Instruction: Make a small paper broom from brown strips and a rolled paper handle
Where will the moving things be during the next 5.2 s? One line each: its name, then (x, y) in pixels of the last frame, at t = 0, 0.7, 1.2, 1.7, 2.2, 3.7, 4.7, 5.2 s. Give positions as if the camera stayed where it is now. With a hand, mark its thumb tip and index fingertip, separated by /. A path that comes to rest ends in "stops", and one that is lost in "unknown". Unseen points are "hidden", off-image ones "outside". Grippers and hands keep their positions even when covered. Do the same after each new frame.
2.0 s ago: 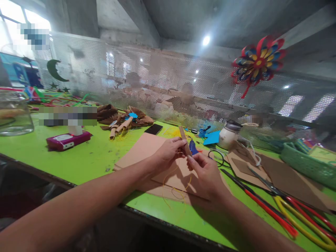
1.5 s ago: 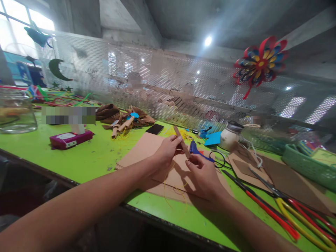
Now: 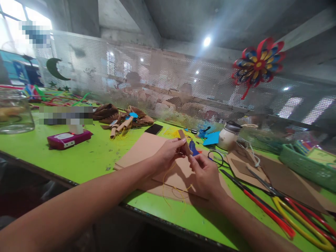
folded brown paper bundle: (186, 143) (185, 143) (185, 143) (184, 145) (187, 147) (186, 149) (186, 148) (194, 142)
left hand: (187, 140)/(189, 148) (191, 144)/(190, 147) (191, 144)/(190, 148) (187, 140)/(187, 142) (191, 145)/(192, 149) (190, 144)/(191, 150) (187, 139)/(190, 143) (178, 133)/(178, 140)
right hand: (190, 157)/(191, 165) (189, 159)/(188, 165) (190, 158)/(189, 165) (187, 160)/(185, 163) (189, 159)/(188, 165) (189, 160)/(189, 170) (186, 161)/(185, 167) (194, 154)/(192, 159)

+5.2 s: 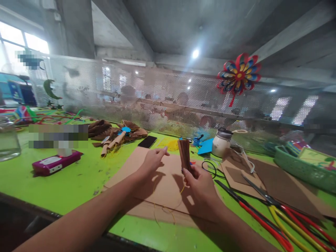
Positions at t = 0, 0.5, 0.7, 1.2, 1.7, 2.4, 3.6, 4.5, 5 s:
folded brown paper bundle: (185, 155) (181, 159) (178, 161) (182, 169) (181, 170) (181, 183) (184, 177) (185, 161) (187, 155)
left hand: (169, 148)/(170, 155) (183, 163)/(186, 164) (182, 162)/(183, 163) (183, 166)/(188, 165) (182, 166)/(189, 169) (184, 174)/(190, 179) (189, 179)/(186, 184) (173, 150)/(173, 156) (181, 158)/(181, 166)

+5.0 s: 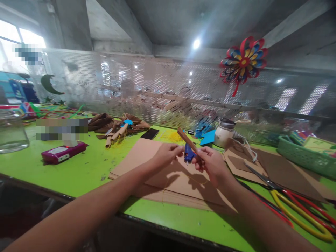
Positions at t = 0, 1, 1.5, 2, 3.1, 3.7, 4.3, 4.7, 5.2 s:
folded brown paper bundle: (188, 142) (161, 133) (163, 140) (166, 143) (165, 145) (162, 140) (154, 121) (150, 117) (153, 122)
left hand: (183, 146)/(183, 153) (165, 136)/(166, 135) (165, 143)/(167, 141) (166, 143)/(169, 142) (167, 147)/(169, 147) (165, 139)/(167, 141) (156, 123)/(158, 124) (154, 120)/(155, 121) (158, 124)/(161, 125)
right hand: (195, 149)/(197, 153) (186, 153)/(185, 159) (185, 130)/(186, 130) (182, 137)/(183, 137) unknown

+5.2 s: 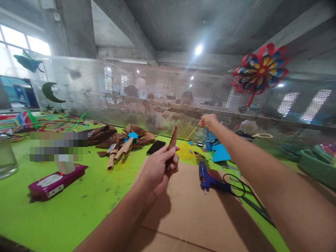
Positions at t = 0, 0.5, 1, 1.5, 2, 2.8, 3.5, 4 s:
folded brown paper bundle: (171, 146) (171, 151) (173, 152) (184, 162) (182, 161) (195, 169) (199, 181) (208, 190)
yellow string: hidden hidden (187, 144) (204, 137) (198, 146) (199, 208) (208, 170) (201, 219)
left hand: (178, 151)/(180, 150) (175, 152)/(176, 152) (178, 155)/(179, 155) (187, 164)/(191, 165) (184, 163)/(189, 165) (199, 174)/(201, 171) (203, 185)/(211, 189) (215, 194)/(218, 192)

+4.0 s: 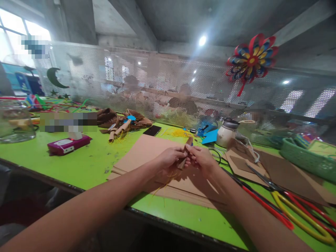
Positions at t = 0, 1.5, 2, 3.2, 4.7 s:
folded brown paper bundle: (185, 153) (178, 156) (171, 147) (171, 145) (175, 145)
left hand: (189, 155)/(192, 154) (182, 151)/(183, 153) (171, 143)/(175, 142) (170, 140)/(174, 139) (179, 143)/(181, 143)
right hand: (185, 145)/(187, 153) (180, 156)/(178, 153) (176, 166)/(171, 166) (185, 151)/(188, 160) (173, 156)/(178, 166)

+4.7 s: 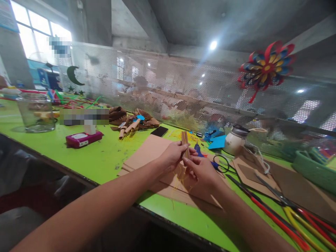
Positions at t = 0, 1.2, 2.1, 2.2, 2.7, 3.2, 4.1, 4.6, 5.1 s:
folded brown paper bundle: (185, 147) (198, 160) (198, 156) (198, 156) (199, 150) (193, 144) (180, 137) (178, 139) (178, 139)
yellow string: (184, 176) (182, 179) (180, 179) (180, 179) (183, 177) (182, 174) (177, 170) (175, 173) (176, 174)
left hand: (189, 146)/(191, 146) (206, 162)/(212, 162) (204, 158)/(205, 165) (203, 157)/(205, 164) (202, 154)/(204, 159) (198, 147)/(202, 150) (183, 140)/(188, 140) (181, 142)/(185, 143) (183, 142)/(184, 143)
right hand: (183, 158)/(187, 168) (206, 144)/(204, 148) (206, 143)/(205, 148) (207, 142)/(205, 147) (214, 147)/(213, 131) (200, 148)/(196, 153) (188, 164)/(185, 168) (208, 165)/(202, 155) (203, 161)/(201, 152)

